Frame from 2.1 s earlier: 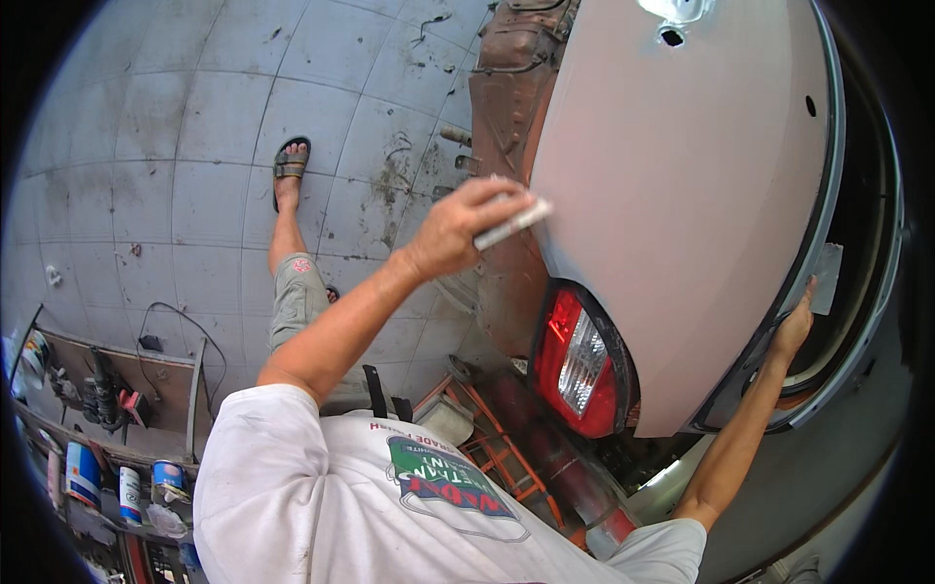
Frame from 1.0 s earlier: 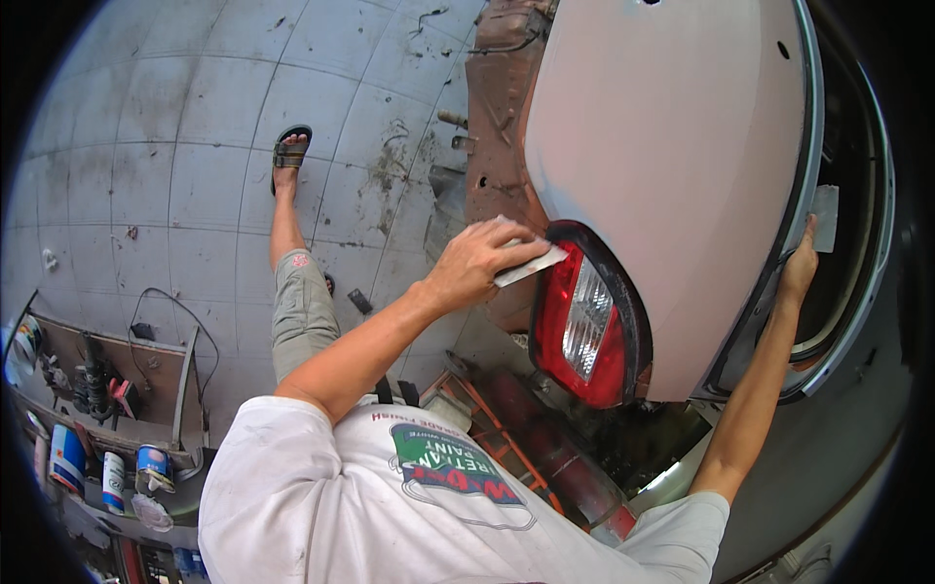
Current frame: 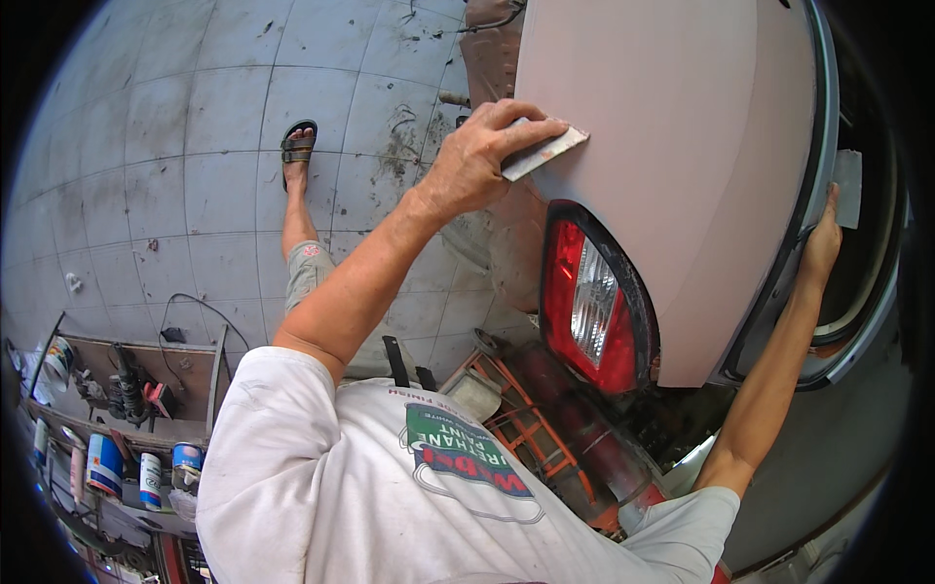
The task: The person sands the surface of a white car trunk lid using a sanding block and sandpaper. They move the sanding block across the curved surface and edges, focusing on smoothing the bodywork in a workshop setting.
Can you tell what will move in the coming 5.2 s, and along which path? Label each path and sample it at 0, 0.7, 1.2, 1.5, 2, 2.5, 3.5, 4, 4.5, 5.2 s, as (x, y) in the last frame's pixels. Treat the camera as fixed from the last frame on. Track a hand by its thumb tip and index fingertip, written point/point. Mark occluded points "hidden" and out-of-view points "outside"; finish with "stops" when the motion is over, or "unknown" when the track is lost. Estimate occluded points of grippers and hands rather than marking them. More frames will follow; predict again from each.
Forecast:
small metal filler spreader: (545, 152) (294, 170) (567, 331) (400, 110) hidden outside outside hidden outside (707, 125)
large metal plate with pink filler: (846, 188) (809, 263) (600, 326) (648, 380) (565, 205) (642, 14) (778, 41) (803, 261) (677, 387) (644, 407)
left hand: (515, 158)/(563, 128) (314, 197)/(318, 149) (512, 346)/(587, 347) (403, 127)/(448, 101) unknown
right hand: (833, 185)/(811, 184) (809, 277)/(796, 248) (620, 343)/(608, 304) (660, 407)/(665, 363) (583, 220)/(571, 196) (689, 25)/(639, 18) (794, 51)/(761, 31) (811, 288)/(803, 235) (681, 414)/(687, 370) (640, 426)/(651, 399)

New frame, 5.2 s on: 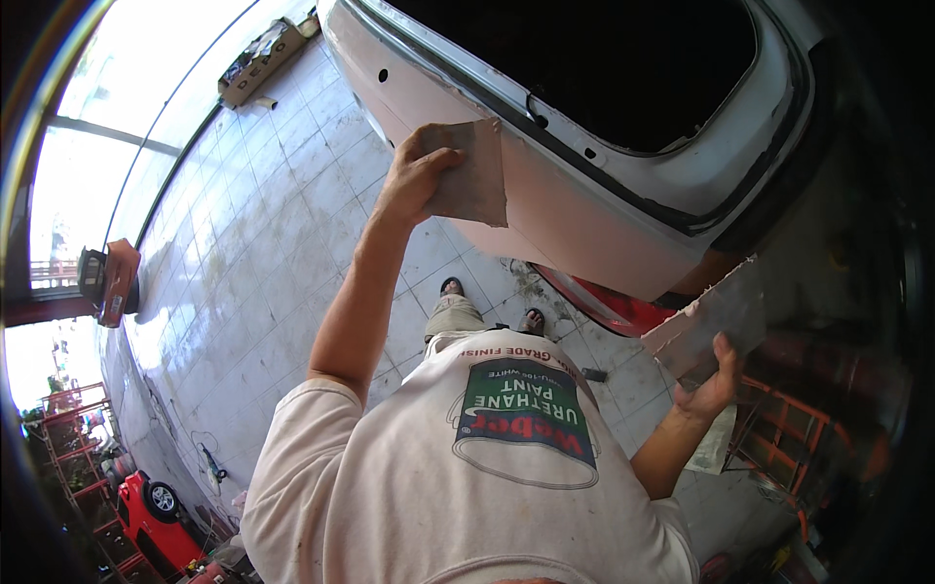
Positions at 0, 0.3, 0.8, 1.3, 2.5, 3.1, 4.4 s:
small metal filler spreader: (467, 172) (518, 215) (645, 333) (472, 166) (366, 61) (386, 211) (404, 123)
large metal plate with pink filler: (709, 324) (712, 339) (662, 300) (735, 300) (680, 289) (493, 251) (725, 294)
left hand: (457, 151)/(454, 130) (512, 194)/(507, 168) (604, 372)/(669, 375) (485, 180)/(508, 150) (371, 67)/(377, 57) (387, 209)/(384, 193) (407, 121)/(399, 107)
right hand: (710, 345)/(720, 311) (718, 362)/(724, 328) (663, 341)/(643, 319) (747, 321)/(739, 284) (679, 317)/(683, 274) (506, 256)/(476, 212) (728, 315)/(729, 276)

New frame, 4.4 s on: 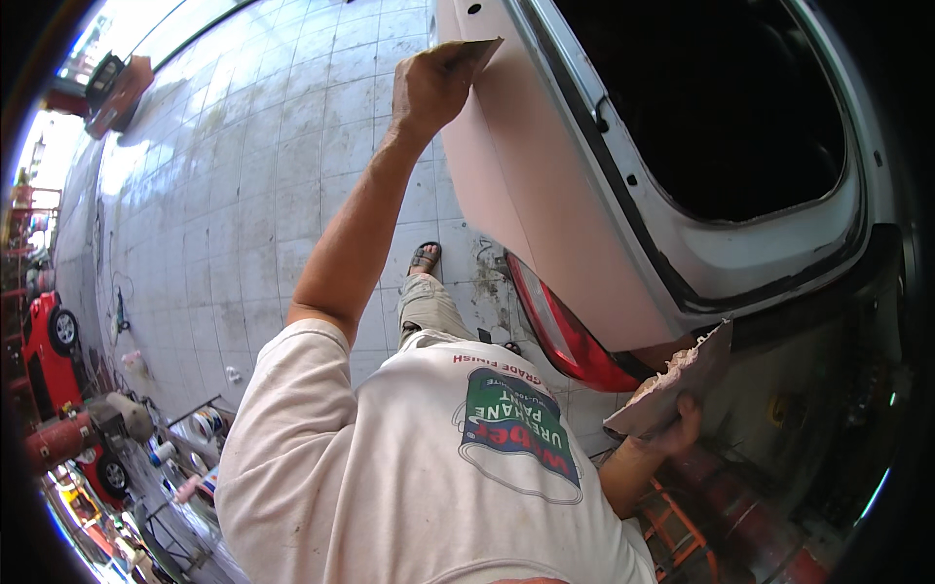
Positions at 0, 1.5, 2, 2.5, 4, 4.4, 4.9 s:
small metal filler spreader: (470, 61) (496, 137) (510, 68) outside outside outside outside
large metal plate with pink filler: (676, 383) (702, 394) (591, 147) (646, 214) (505, 42) outside (528, 46)
left hand: (474, 61)/(475, 45) (459, 137)/(505, 120) (498, 122)/(524, 127) outside outside outside outside
right hand: (669, 404)/(688, 369) (709, 417)/(716, 365) (585, 161)/(589, 147) (662, 247)/(679, 233) (492, 45)/(532, 54) outside (505, 40)/(552, 65)

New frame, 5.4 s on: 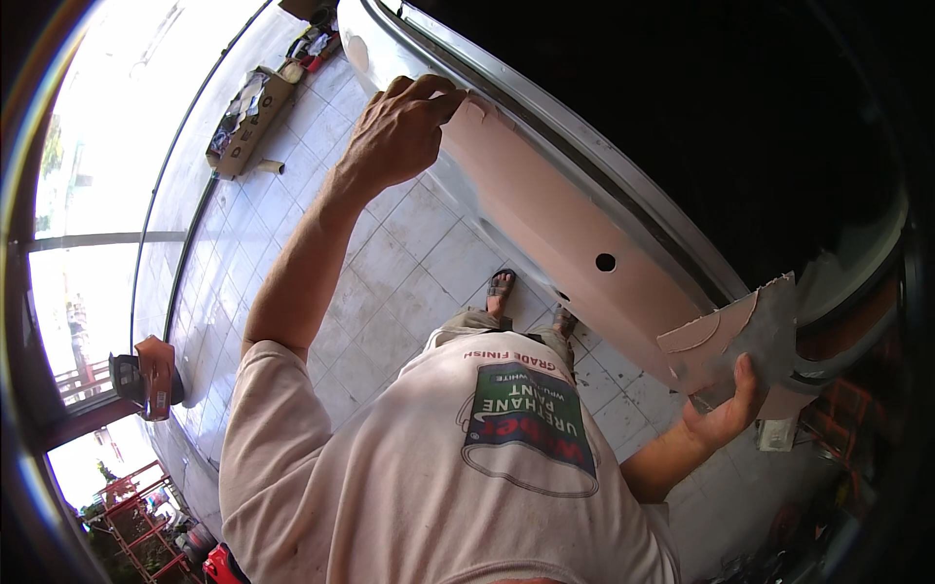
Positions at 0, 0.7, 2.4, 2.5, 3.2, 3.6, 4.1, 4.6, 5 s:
small metal filler spreader: (443, 102) (439, 120) (440, 114) (443, 118) (524, 205) (534, 242) (420, 113) (415, 103) (421, 118)
large metal plate with pink filler: (732, 343) (748, 367) (747, 350) (747, 350) (740, 333) (612, 268) (686, 244) (707, 295) (715, 319)
left hand: (428, 119)/(467, 91) (455, 150)/(461, 96) (455, 141)/(453, 96) (457, 145)/(458, 97) (527, 234)/(534, 166) (511, 266)/(557, 244) (424, 148)/(460, 132) (417, 124)/(452, 98) (418, 139)/(453, 88)
right hand: (679, 405)/(743, 359) (721, 416)/(762, 383) (722, 412)/(764, 365) (726, 410)/(765, 363) (738, 382)/(754, 336) (625, 283)/(613, 254) (702, 275)/(714, 244) (663, 372)/(734, 313) (703, 359)/(746, 335)

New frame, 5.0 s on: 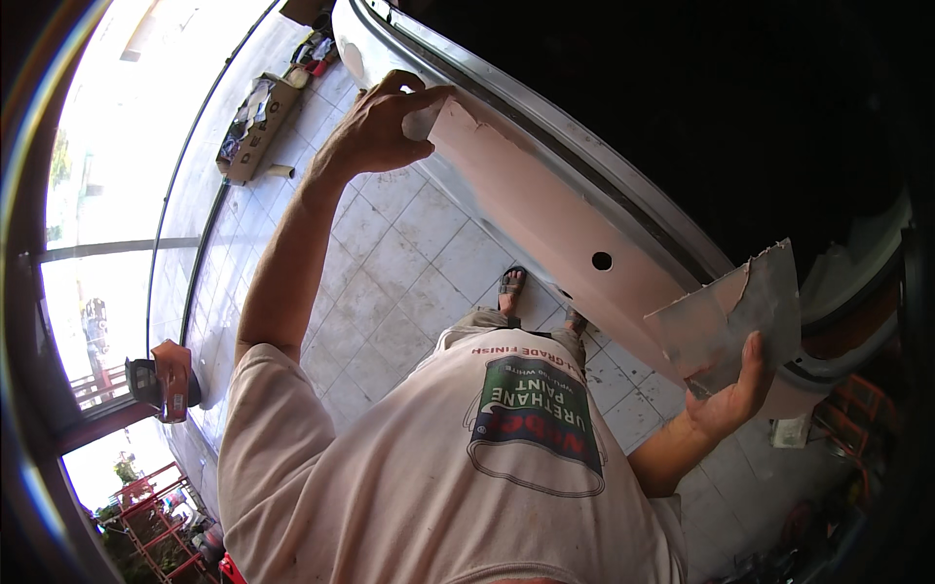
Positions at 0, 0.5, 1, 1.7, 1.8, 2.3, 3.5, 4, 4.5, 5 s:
small metal filler spreader: (421, 118) (420, 103) (462, 150) (423, 119) (420, 111) (481, 155) (441, 100) (451, 129) (491, 144) (416, 108)
large metal plate with pink filler: (728, 318) (744, 328) (745, 325) (746, 320) (744, 321) (738, 315) (746, 323) (744, 309) (747, 309) (748, 316)
left hand: (419, 140)/(451, 87) (446, 127)/(436, 80) (476, 175)/(472, 117) (446, 145)/(438, 92) (439, 136)/(436, 86) (492, 180)/(490, 119) (444, 112)/(451, 91) (459, 148)/(467, 122) (506, 183)/(506, 135) (418, 128)/(427, 98)
right hand: (715, 360)/(759, 334) (713, 384)/(774, 340) (716, 390)/(772, 337) (718, 374)/(772, 333) (718, 375)/(771, 334) (758, 371)/(763, 311) (716, 403)/(774, 331) (760, 365)/(768, 297) (775, 348)/(769, 299) (732, 392)/(775, 319)

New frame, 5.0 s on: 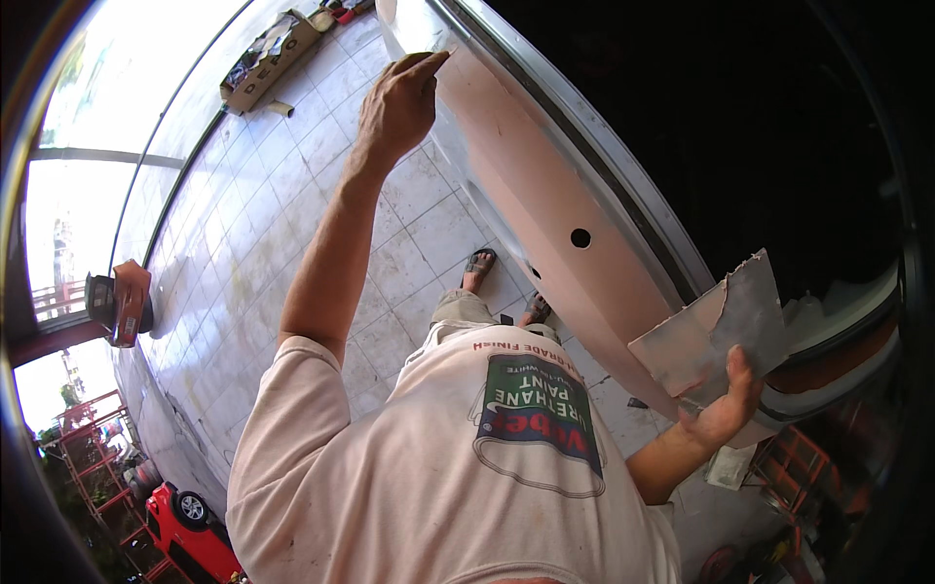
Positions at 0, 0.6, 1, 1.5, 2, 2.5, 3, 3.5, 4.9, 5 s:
small metal filler spreader: (435, 61) (491, 129) (458, 78) (515, 127) (533, 225) (456, 202) (464, 75) (442, 73) (449, 60) (450, 63)
large metal plate with pink filler: (713, 330) (708, 335) (706, 335) (700, 327) (601, 247) (648, 182) (684, 308) (701, 347) (711, 366) (712, 368)
left hand: (432, 80)/(449, 55) (516, 160)/(544, 125) (451, 101)/(474, 79) (500, 146)/(523, 125) (494, 272)/(547, 252) (443, 194)/(483, 192) (448, 106)/(487, 83) (453, 99)/(469, 53) (466, 88)/(466, 45) (467, 88)/(467, 46)
right hand: (686, 399)/(738, 341) (728, 375)/(729, 334) (727, 365)/(731, 330) (726, 365)/(729, 325) (611, 264)/(608, 233) (648, 218)/(662, 189) (642, 363)/(704, 327) (675, 391)/(722, 364) (719, 414)/(734, 375) (719, 415)/(733, 376)

